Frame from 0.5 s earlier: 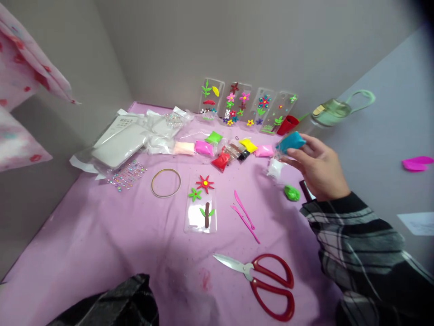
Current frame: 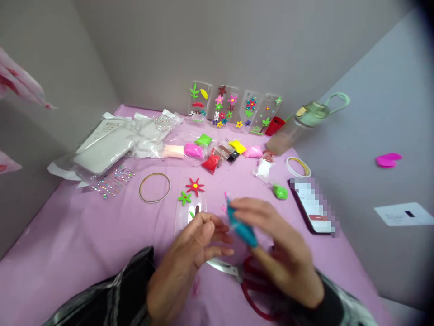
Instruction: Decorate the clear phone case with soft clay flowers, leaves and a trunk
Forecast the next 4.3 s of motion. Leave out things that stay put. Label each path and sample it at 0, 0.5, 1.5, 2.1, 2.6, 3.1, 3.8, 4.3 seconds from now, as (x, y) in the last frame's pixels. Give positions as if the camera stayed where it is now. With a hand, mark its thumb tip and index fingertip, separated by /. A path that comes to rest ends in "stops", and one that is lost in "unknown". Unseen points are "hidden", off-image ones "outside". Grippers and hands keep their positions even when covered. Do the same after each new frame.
teal clay packet: (241, 228) (229, 229) (226, 238) (225, 245) (226, 238) (226, 238) (235, 184) (235, 184)
crumpled green clay packet: (280, 192) (280, 192) (280, 192) (280, 192) (280, 192) (280, 192) (279, 189) (225, 228)
left hand: (216, 221)/(228, 229) (222, 232)/(216, 225) (217, 230)/(221, 234) (220, 232)/(222, 239) (213, 226)/(215, 233) (216, 230)/(215, 225) (209, 227)/(208, 219) (214, 228)/(216, 234)
right hand: (249, 229)/(237, 208) (243, 219)/(239, 209) (235, 230)/(231, 238) (229, 232)/(229, 240) (236, 220)/(234, 231) (232, 225)/(232, 232) (274, 190)/(275, 185) (230, 237)/(224, 225)

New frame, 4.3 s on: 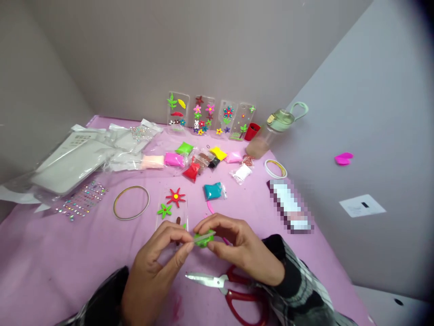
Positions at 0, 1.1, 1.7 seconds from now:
crumpled green clay packet: (204, 239) (230, 174) (230, 174)
white clay packet: (241, 173) (243, 170) (201, 249)
left hand: (190, 241)/(192, 248) (190, 241)/(193, 236) (192, 242)/(195, 237)
right hand: (206, 249)/(199, 237) (242, 180)/(240, 179) (214, 232)/(209, 237)

